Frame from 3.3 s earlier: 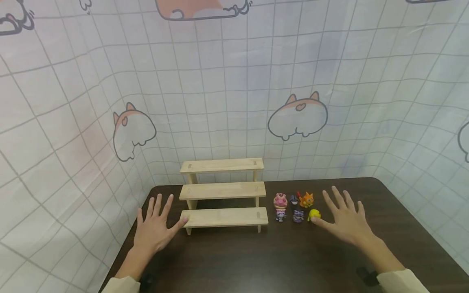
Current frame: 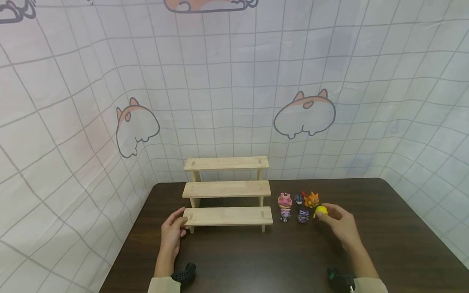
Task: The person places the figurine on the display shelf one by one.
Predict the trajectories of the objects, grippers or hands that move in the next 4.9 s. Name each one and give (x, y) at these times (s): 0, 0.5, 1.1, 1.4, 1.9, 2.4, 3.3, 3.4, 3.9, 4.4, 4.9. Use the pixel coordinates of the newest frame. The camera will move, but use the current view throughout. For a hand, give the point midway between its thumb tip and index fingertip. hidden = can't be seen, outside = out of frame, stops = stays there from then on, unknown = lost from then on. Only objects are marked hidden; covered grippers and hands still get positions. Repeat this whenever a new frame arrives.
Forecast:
yellow figurine: (321, 212) (320, 207) (320, 200) (314, 198) (300, 195) (288, 193) (255, 190) (252, 190) (236, 189) (223, 188) (217, 187)
right hand: (315, 205) (315, 200) (314, 194) (308, 192) (295, 190) (281, 189) (251, 187) (247, 187) (232, 186) (221, 184) (213, 183)

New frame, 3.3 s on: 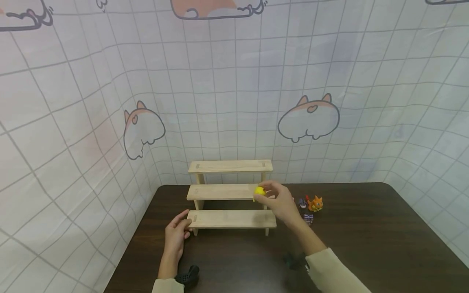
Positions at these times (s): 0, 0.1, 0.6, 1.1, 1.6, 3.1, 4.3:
yellow figurine: (259, 193) (256, 193) (241, 191) (228, 190) (221, 189) (208, 185) (205, 186)
right hand: (255, 189) (251, 190) (237, 188) (225, 186) (218, 185) (205, 180) (204, 184)

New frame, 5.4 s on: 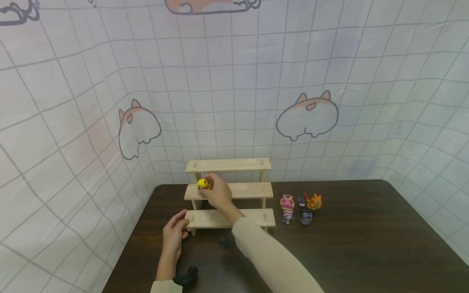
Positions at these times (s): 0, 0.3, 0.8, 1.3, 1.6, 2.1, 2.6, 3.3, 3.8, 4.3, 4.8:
right hand: (202, 183) (202, 182) (204, 182) (215, 185) (228, 194) (262, 202) (291, 198) (310, 196) (312, 200) (308, 207) (305, 209)

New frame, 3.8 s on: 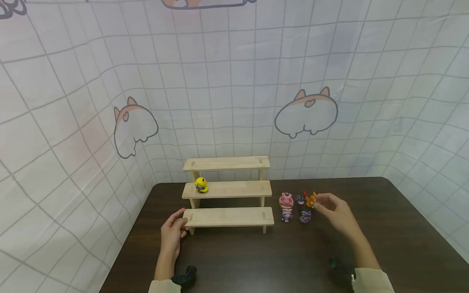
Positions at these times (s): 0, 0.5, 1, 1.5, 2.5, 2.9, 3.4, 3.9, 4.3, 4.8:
purple figurine with black pointed ears: (306, 216) (306, 216) (306, 216) (304, 216) (304, 217) (304, 216) (305, 214) (303, 209) (299, 207) (288, 205)
right hand: (311, 198) (307, 205) (305, 208) (302, 209) (301, 209) (301, 209) (302, 205) (301, 200) (296, 199) (287, 199)

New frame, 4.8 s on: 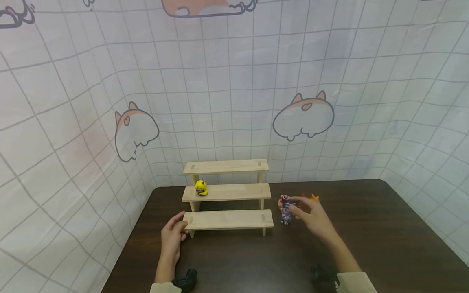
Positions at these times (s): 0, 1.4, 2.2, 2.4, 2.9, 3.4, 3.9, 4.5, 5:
purple figurine with black pointed ears: (287, 206) (253, 197) (235, 186) (232, 186) (228, 185) stops
right hand: (286, 201) (252, 191) (235, 182) (231, 181) (227, 180) stops

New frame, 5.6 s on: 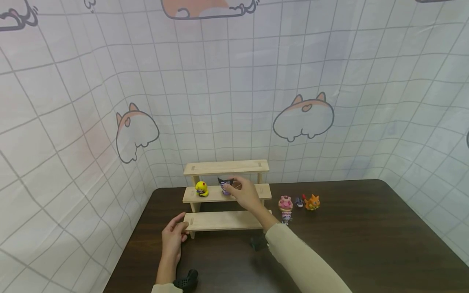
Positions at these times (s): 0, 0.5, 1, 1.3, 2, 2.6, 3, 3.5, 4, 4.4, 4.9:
right hand: (225, 181) (233, 182) (257, 196) (274, 199) (291, 201) (284, 210) stops

